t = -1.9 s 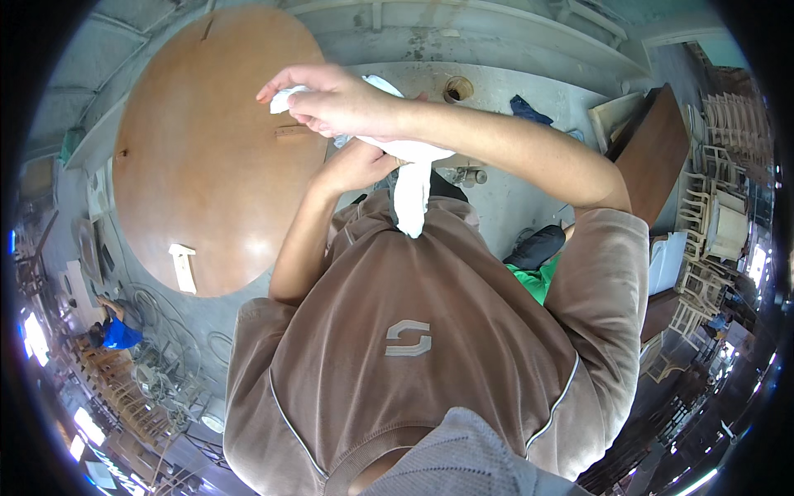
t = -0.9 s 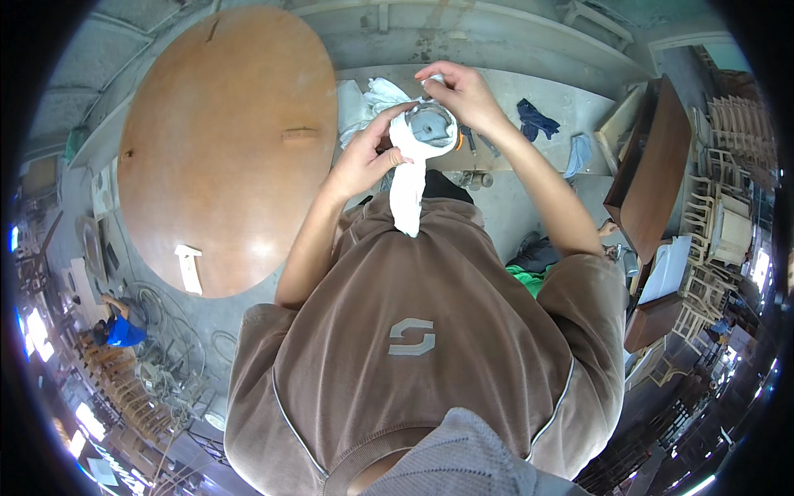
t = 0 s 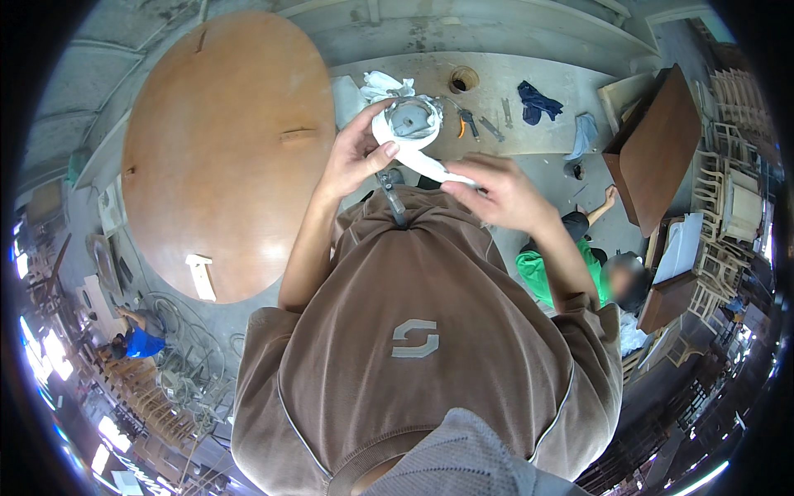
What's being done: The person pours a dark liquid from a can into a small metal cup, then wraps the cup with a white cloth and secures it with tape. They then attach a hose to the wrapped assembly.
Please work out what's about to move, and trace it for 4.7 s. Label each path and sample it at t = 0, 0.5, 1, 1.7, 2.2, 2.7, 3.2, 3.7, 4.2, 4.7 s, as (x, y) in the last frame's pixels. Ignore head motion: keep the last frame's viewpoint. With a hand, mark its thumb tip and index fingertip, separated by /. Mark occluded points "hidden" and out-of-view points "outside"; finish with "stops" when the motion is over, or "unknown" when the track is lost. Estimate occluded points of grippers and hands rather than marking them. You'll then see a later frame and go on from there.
grey round pneumatic tool: (408, 120) (408, 123) (406, 128) (411, 144) (434, 145) (429, 143) (414, 143) (417, 142) (407, 134) (407, 136)
white cloth strip: (409, 150) (412, 156) (413, 156) (387, 157) (410, 146) (396, 104) (402, 110) (421, 109) (407, 93) (408, 98)
left hand: (398, 147)/(392, 100) (398, 156)/(396, 97) (403, 163)/(400, 101) (413, 185)/(410, 111) (429, 187)/(426, 108) (425, 177)/(423, 111) (412, 179)/(409, 114) (410, 179)/(405, 114) (384, 149)/(382, 97) (393, 114)/(403, 99)
right hand: (450, 188)/(440, 172) (423, 146)/(424, 111) (430, 156)/(426, 122) (438, 111)/(429, 96) (420, 84)/(406, 98) (405, 82)/(389, 86) (420, 88)/(401, 91) (426, 110)/(405, 97) (416, 101)/(392, 88) (419, 99)/(408, 90)

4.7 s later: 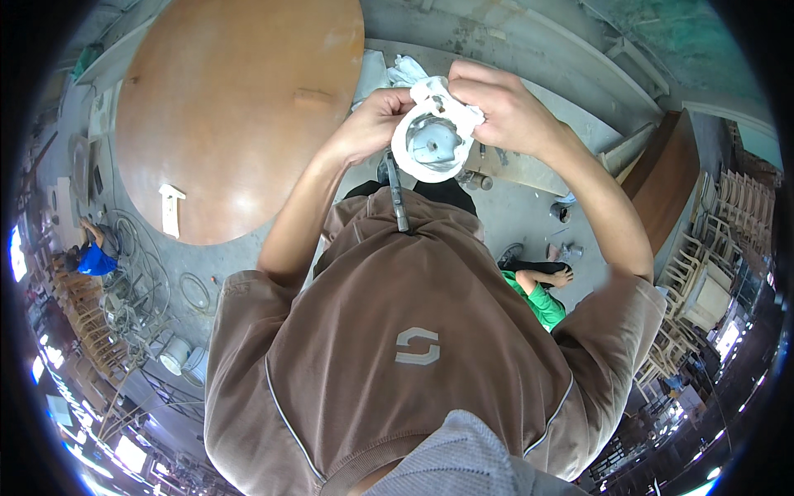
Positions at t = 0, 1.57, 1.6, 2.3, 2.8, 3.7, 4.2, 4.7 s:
grey round pneumatic tool: (432, 143) (425, 180) (426, 180) (416, 181) (486, 194) (447, 139) stops
white cloth strip: (449, 108) (448, 143) (449, 143) (440, 163) (495, 171) (437, 133) stops
left hand: (427, 117)/(441, 105) (394, 146)/(409, 127) (394, 147)/(410, 128) (395, 154)/(412, 144) (467, 162)/(467, 151) (426, 132)/(428, 125) (428, 126)/(425, 124) (430, 137)/(428, 137)
right hand: (461, 115)/(455, 102) (443, 166)/(464, 174) (443, 167)/(461, 174) (443, 186)/(466, 185) (466, 198)/(505, 183) (445, 142)/(446, 133) (445, 138)/(445, 131) (450, 136)/(446, 129)

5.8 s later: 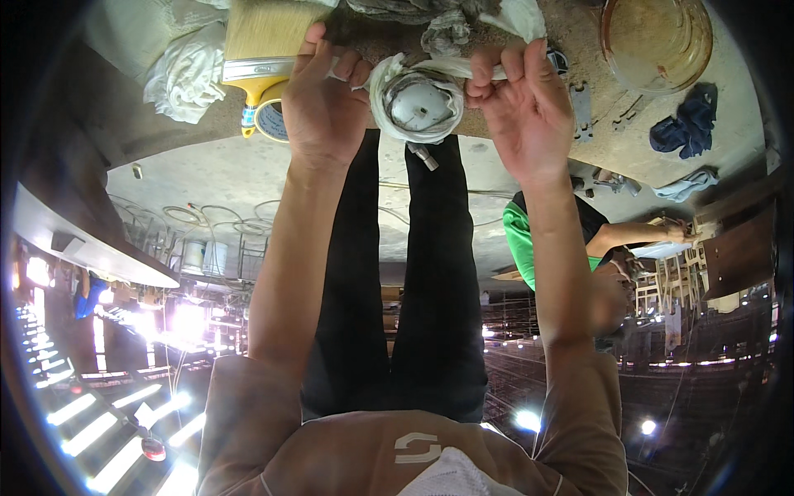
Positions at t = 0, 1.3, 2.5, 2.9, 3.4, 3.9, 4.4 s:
grey round pneumatic tool: (418, 105) (426, 105) (422, 91) (422, 92) (417, 79) (409, 78) (407, 79)
white cloth strip: (387, 82) (394, 83) (391, 78) (385, 81) (384, 74) (379, 69) (376, 69)
left hand: (324, 48)/(323, 28) (368, 76)/(361, 83) (375, 47)/(377, 98) (368, 57)/(361, 103) (365, 53)/(368, 92) (355, 51)/(364, 54) (347, 56)/(336, 24)
right hand: (550, 46)/(514, 75) (549, 36)/(509, 62) (534, 3)/(490, 18) outside/(508, 23) outside/(523, 19) (455, 57)/(489, 60) (440, 58)/(476, 68)

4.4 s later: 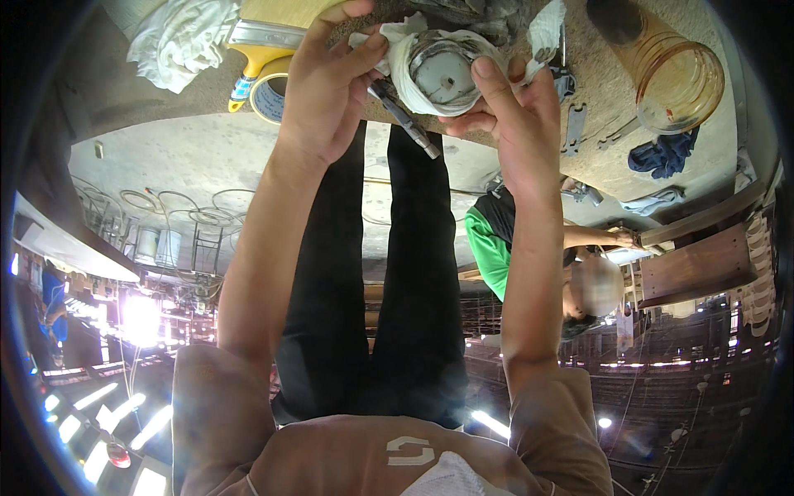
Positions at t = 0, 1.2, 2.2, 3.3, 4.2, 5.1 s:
grey round pneumatic tool: (444, 77) (430, 72) (430, 72) (341, 44) (343, 55) (342, 55)
white cloth strip: (404, 60) (394, 65) (392, 83) (388, 47) (389, 58) (385, 67)
left hand: (376, 39)/(367, 5) (362, 59)/(370, 23) (367, 68)/(351, 66) (355, 77)/(360, 62) (354, 89)/(375, 93) (344, 95)/(355, 81)
right hand: (479, 62)/(504, 78) (507, 110)/(506, 94) (420, 134)/(408, 136) (385, 83)/(399, 82) (379, 83)/(369, 89) (388, 102)/(391, 89)

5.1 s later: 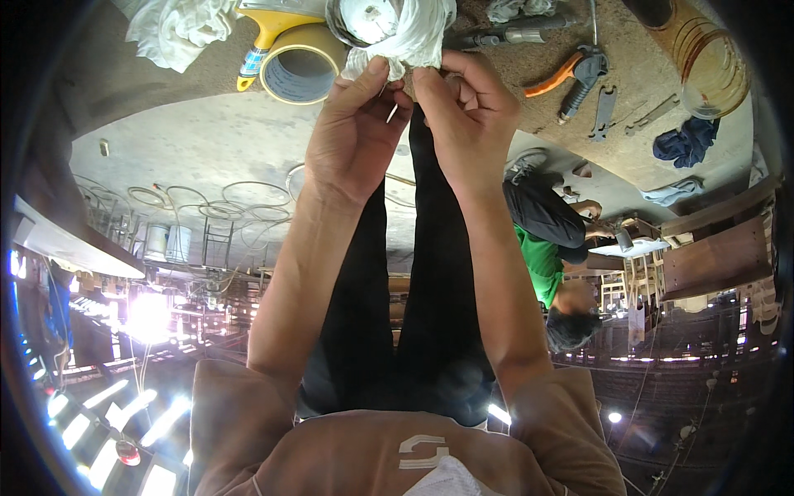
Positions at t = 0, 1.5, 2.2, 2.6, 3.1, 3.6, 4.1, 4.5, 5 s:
grey round pneumatic tool: (370, 16) (368, 42) (367, 49) (368, 46) (373, 42) (372, 38) (357, 45) (353, 43) (355, 40)
white cloth strip: (413, 36) (400, 47) (400, 51) (403, 49) (414, 47) (410, 45) (400, 50) (394, 47) (397, 44)
left hand: (368, 66)/(379, 52) (361, 68)/(384, 65) (377, 70)/(398, 64) (375, 69)/(397, 69) (382, 70)/(378, 60) (369, 69)/(375, 56) (362, 75)/(361, 64) (352, 72)/(341, 58) (357, 71)/(345, 61)
right hand: (417, 72)/(420, 59) (405, 60)/(401, 74) (398, 65)/(391, 70) (404, 58)/(395, 72) (413, 67)/(407, 65) (413, 69)/(401, 57) (389, 72)/(393, 57) (389, 65)/(401, 53) (475, 76)/(478, 61)

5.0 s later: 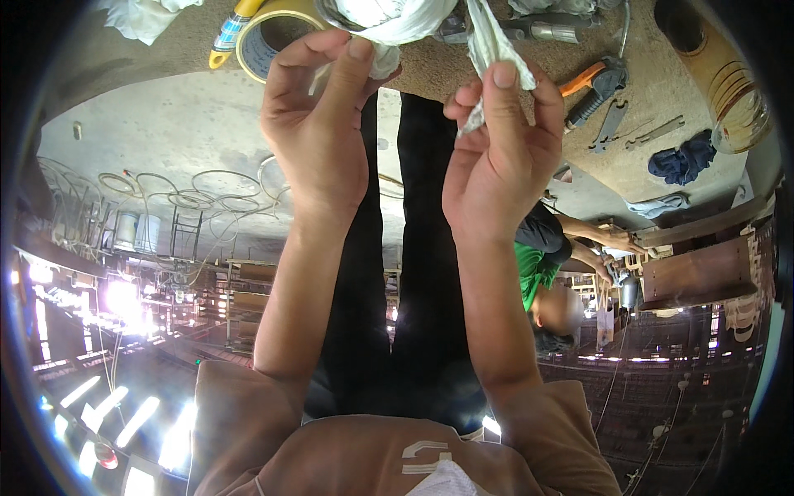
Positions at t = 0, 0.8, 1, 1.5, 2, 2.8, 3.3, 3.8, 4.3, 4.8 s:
left hand: (359, 48)/(343, 35) (435, 69)/(442, 81) (457, 60)/(465, 80) (477, 77)/(463, 72) (440, 82)/(425, 64) (442, 87)/(459, 112) (451, 92)/(439, 83) (418, 90)/(400, 68) (399, 53)/(373, 38) (391, 61)/(393, 70)
right hand: (508, 72)/(505, 55) (494, 92)/(457, 87) (507, 84)/(460, 110) (512, 83)/(461, 93) (443, 73)/(453, 54) (485, 97)/(455, 114) (473, 89)/(445, 111) (429, 58)/(448, 59) (434, 52)/(447, 49) (433, 49)/(440, 46)

